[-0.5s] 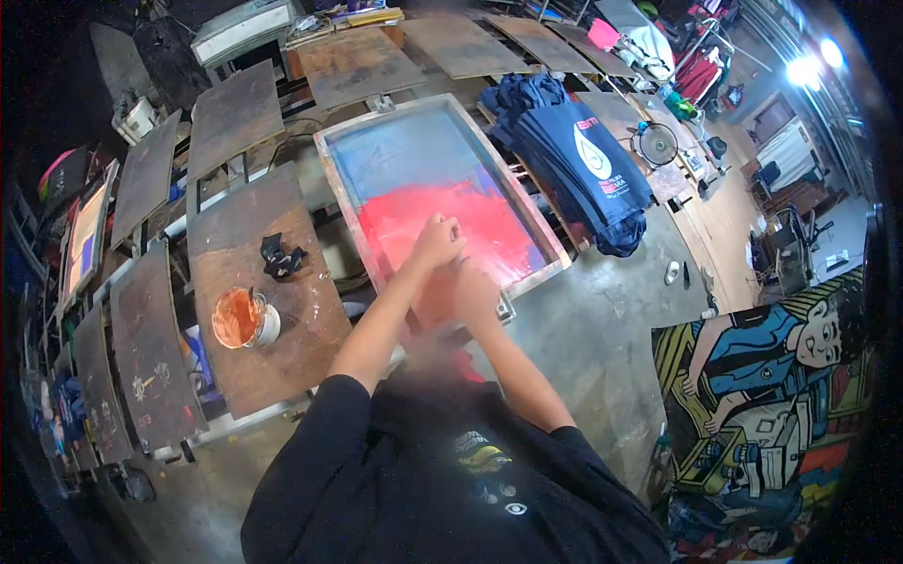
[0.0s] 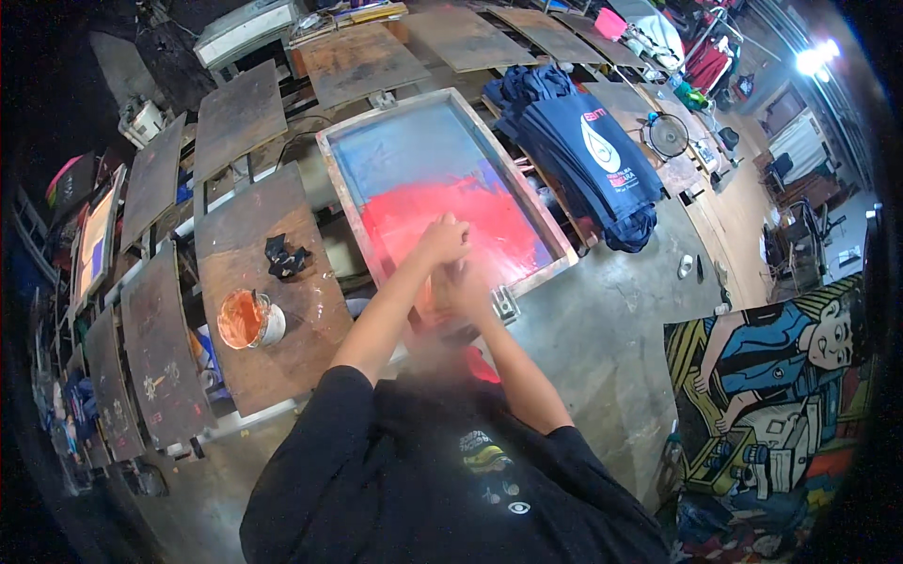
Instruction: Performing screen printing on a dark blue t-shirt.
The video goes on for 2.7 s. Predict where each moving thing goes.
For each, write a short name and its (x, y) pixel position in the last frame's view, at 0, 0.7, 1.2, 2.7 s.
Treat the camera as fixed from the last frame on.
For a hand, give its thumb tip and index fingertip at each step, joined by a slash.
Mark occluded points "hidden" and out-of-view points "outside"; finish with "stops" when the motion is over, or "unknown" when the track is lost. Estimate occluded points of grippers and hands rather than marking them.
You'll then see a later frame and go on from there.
wooden-handled squeegee: (444, 283) (428, 286) (419, 265) (443, 286)
left hand: (466, 244)/(461, 236) (424, 304)/(407, 281) (417, 278)/(398, 263) (447, 297)/(425, 283)
right hand: (451, 278)/(461, 273) (449, 288)/(443, 275) (440, 257)/(430, 247) (467, 273)/(444, 273)

